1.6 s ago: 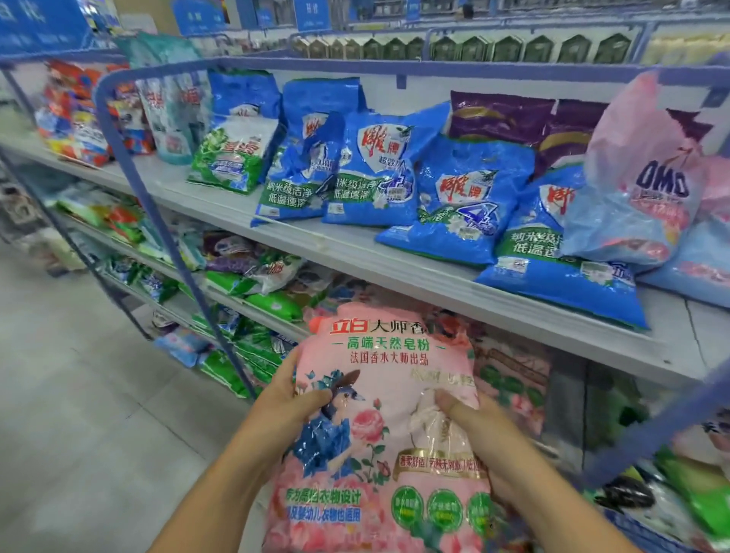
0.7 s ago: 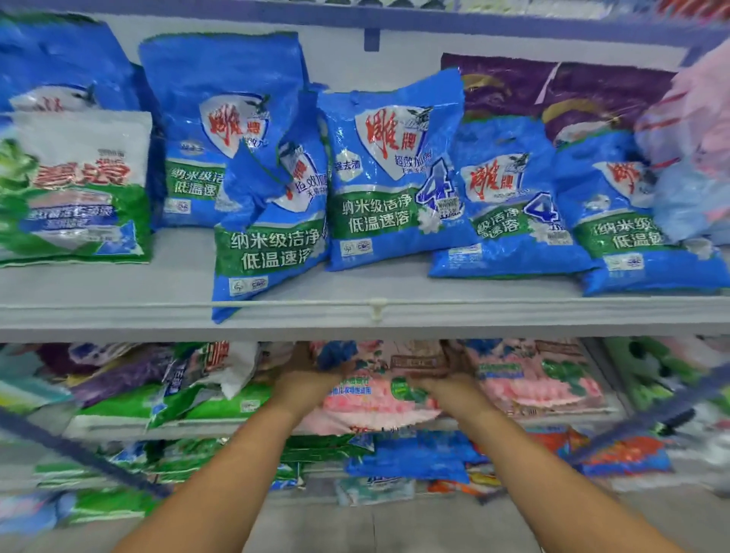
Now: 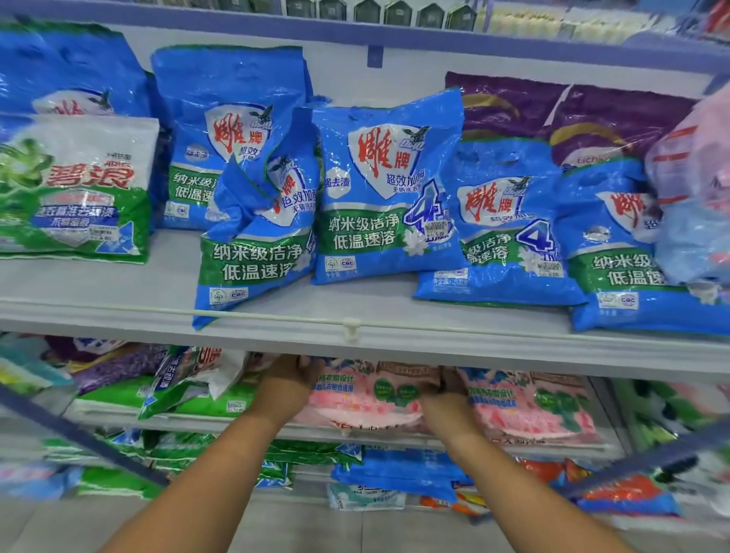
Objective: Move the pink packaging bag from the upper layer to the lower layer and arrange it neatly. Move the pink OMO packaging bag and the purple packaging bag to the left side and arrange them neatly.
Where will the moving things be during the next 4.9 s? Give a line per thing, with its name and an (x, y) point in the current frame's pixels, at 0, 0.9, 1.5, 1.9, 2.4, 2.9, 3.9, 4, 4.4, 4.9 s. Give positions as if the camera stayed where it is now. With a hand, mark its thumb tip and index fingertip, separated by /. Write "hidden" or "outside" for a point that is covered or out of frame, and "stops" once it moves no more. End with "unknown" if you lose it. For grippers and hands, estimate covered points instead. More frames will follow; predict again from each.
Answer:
pink floral soap powder bag: (367, 393) (368, 397) (344, 383) stops
pink and blue OMO bag: (698, 194) (698, 194) (698, 194) (698, 194) (698, 194) (715, 187) (657, 199) (656, 199) (666, 202) (623, 200)
left hand: (321, 360)/(312, 376) (355, 395)/(341, 351) (593, 478)/(551, 399) outside outside outside/(709, 115) (713, 188)/(662, 209) (713, 187)/(659, 207) (721, 186)/(678, 215) (695, 192)/(605, 211)
right hand: (423, 389)/(424, 377) (391, 411)/(407, 379) (634, 509)/(629, 434) outside outside outside outside outside outside outside

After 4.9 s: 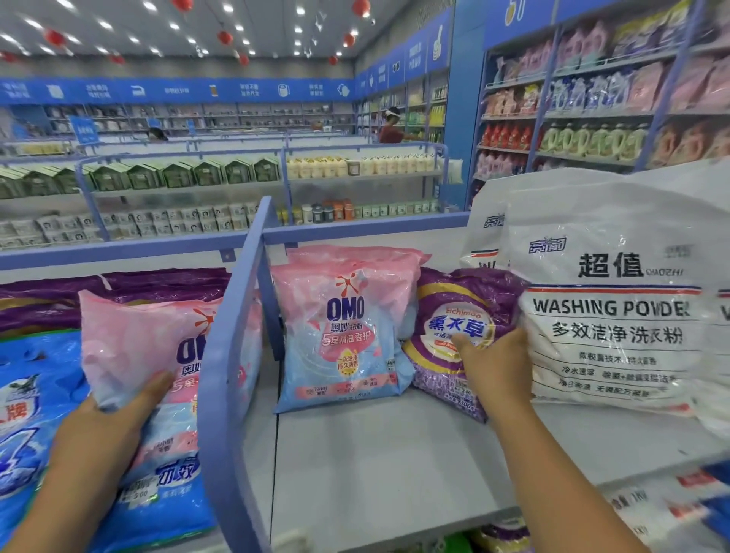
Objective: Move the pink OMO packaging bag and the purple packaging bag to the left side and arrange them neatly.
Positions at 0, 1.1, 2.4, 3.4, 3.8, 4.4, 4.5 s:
pink and blue OMO bag: (169, 371) (135, 407) (480, 415) (362, 352) (360, 340) (359, 347) (361, 349)
purple lavender detergent bag: (459, 336) (473, 331) stops
left hand: (165, 371)/(143, 389) (94, 389)/(106, 433) (403, 452)/(343, 363) (388, 372)/(353, 328) (398, 357)/(357, 319) (396, 361)/(361, 326) (397, 363)/(361, 327)
right hand: (452, 332)/(508, 331) (382, 398)/(376, 374) (529, 444)/(514, 364) (398, 322)/(419, 302) (394, 316)/(410, 281) (480, 326)/(500, 303) (488, 326)/(495, 306)

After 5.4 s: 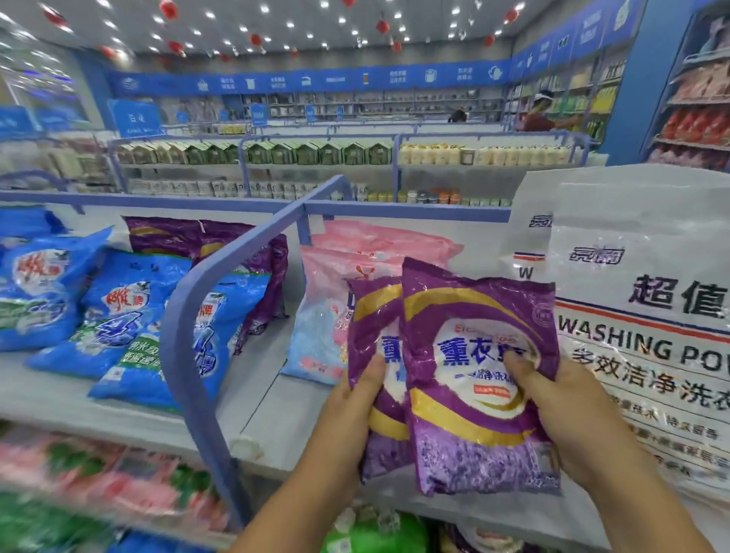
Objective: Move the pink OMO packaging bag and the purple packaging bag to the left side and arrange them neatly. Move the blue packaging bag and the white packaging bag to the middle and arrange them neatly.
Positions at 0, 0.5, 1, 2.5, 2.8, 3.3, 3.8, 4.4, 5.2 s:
purple lavender detergent bag: (481, 376) (397, 470) outside (205, 295) (152, 281) (131, 275) stops
purple lavender detergent bag: (386, 371) (224, 499) outside (141, 291) stops
blue Diao detergent bag: (43, 287) (43, 287) (43, 287) (43, 287) (43, 287) (43, 287) (43, 287) (43, 287) (24, 290)
left hand: (385, 358)/(394, 352) (179, 479)/(206, 453) outside (106, 289)/(127, 273) (94, 296)/(115, 279) outside outside outside outside
right hand: (503, 353)/(490, 352) (400, 463)/(403, 445) outside (202, 281)/(227, 277) (145, 294)/(150, 280) (1, 293)/(23, 275) outside outside (29, 254)/(59, 255)

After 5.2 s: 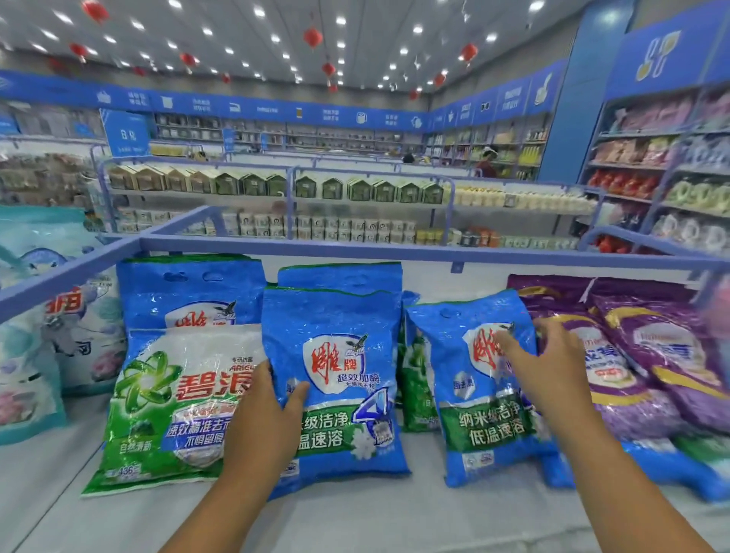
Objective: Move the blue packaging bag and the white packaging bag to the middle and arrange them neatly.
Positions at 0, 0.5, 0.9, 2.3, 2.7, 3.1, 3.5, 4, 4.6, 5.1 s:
blue Diao detergent bag: (333, 385) (337, 324) (337, 324) (337, 324) (337, 324) (337, 324) (337, 324) (334, 380) stops
blue Diao detergent bag: (485, 382) (488, 404) (345, 395) (469, 514) (469, 514) (469, 514) (309, 452) (176, 374) (180, 391) (196, 379)
white and green Ariel bag: (182, 405) (182, 405) (203, 398) (415, 364) (477, 392) stops
left hand: (305, 379)/(277, 363) (261, 371)/(231, 347) (185, 405)/(119, 411) (390, 337)/(368, 333) (415, 407)/(389, 369) (351, 419)/(316, 353) (313, 492)/(280, 447) (161, 390)/(138, 367) (235, 409)/(221, 343) (247, 401)/(233, 355)
right hand: (497, 333)/(519, 330) (506, 335)/(503, 336) (395, 334)/(386, 342) (478, 375)/(458, 345) (511, 397)/(518, 381) (469, 399)/(477, 360) (324, 448)/(376, 392) (352, 392)/(387, 364) (296, 429)/(361, 364) (274, 427)/(303, 375)

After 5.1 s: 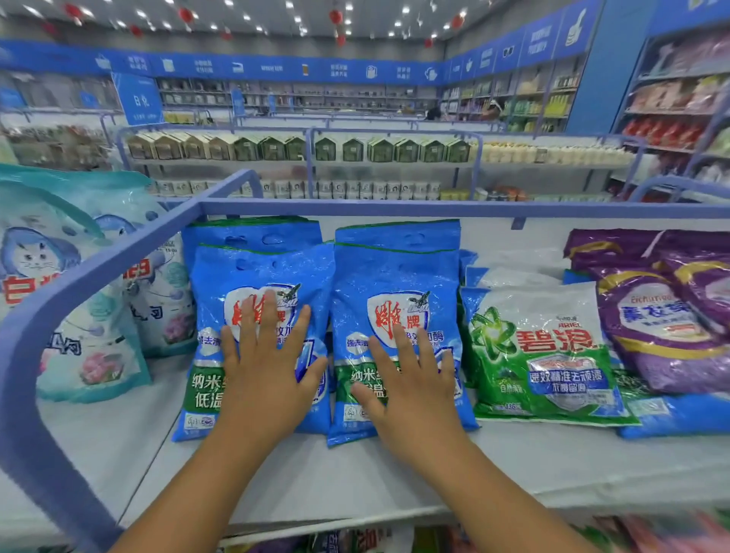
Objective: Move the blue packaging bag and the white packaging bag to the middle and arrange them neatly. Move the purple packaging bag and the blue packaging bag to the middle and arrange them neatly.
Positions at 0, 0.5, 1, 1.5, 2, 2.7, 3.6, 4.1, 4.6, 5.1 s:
blue Diao detergent bag: (260, 340) (284, 339) stops
blue Diao detergent bag: (673, 413) (673, 413) (673, 413) (673, 413) (669, 395) (660, 405) (631, 325) (558, 352) (542, 329) (364, 366)
blue Diao detergent bag: outside outside outside outside outside outside outside (598, 349) (616, 330) (450, 341)
left hand: (321, 358)/(299, 316) (524, 386)/(501, 330) (712, 414)/(675, 379) (702, 386)/(614, 378) (705, 369)/(621, 336) outside/(611, 358) (670, 322)/(619, 261) (588, 353)/(544, 351) (565, 351)/(545, 345) (357, 383)/(342, 373)
right hand: (356, 382)/(370, 333) (566, 390)/(573, 347) outside outside outside outside outside (696, 342)/(672, 337) outside (559, 362)/(558, 354)

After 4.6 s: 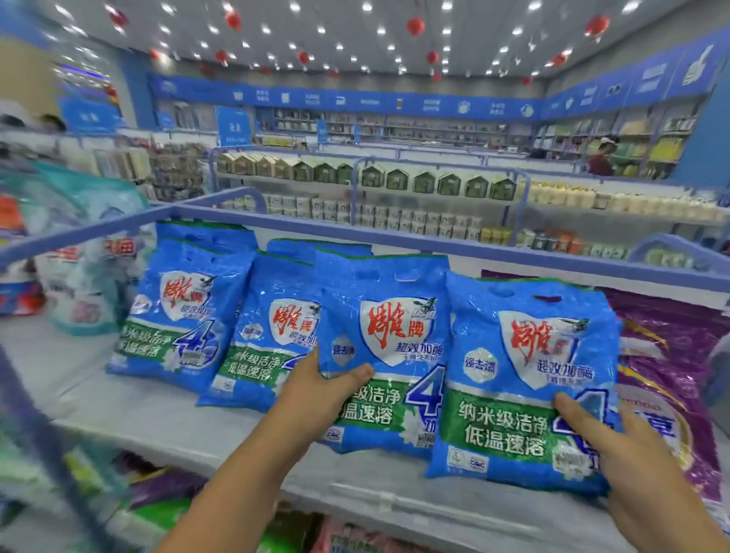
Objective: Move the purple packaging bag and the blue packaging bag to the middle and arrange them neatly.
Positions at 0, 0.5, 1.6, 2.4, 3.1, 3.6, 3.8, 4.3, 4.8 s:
purple lavender detergent bag: (667, 433) (667, 433) (667, 433) (667, 433) (652, 435) (631, 438) (632, 431) (645, 407) (671, 405)
purple lavender detergent bag: (530, 383) (530, 383) (530, 383) (530, 383) (517, 391) (506, 404) (511, 400) (508, 361) (515, 370)
blue Diao detergent bag: (382, 348) (192, 337) (151, 328) (229, 340) (229, 340) hidden hidden hidden hidden
blue Diao detergent bag: (527, 382) (355, 357) (330, 372) (298, 350) (298, 350) hidden hidden hidden hidden
left hand: (370, 365)/(358, 357) (171, 342)/(173, 335) (191, 354)/(200, 310) (330, 416)/(348, 370) (531, 425)/(505, 375) (533, 400)/(474, 363) (545, 400)/(495, 352) (511, 366)/(497, 349) (588, 449)/(573, 379)
right hand: (553, 392)/(561, 384) (349, 371)/(353, 364) (202, 350)/(244, 314) (380, 435)/(425, 397) (659, 458)/(689, 431) (659, 404)/(653, 410) (665, 398)/(652, 409) (696, 389)/(704, 389) (633, 458)/(617, 388)

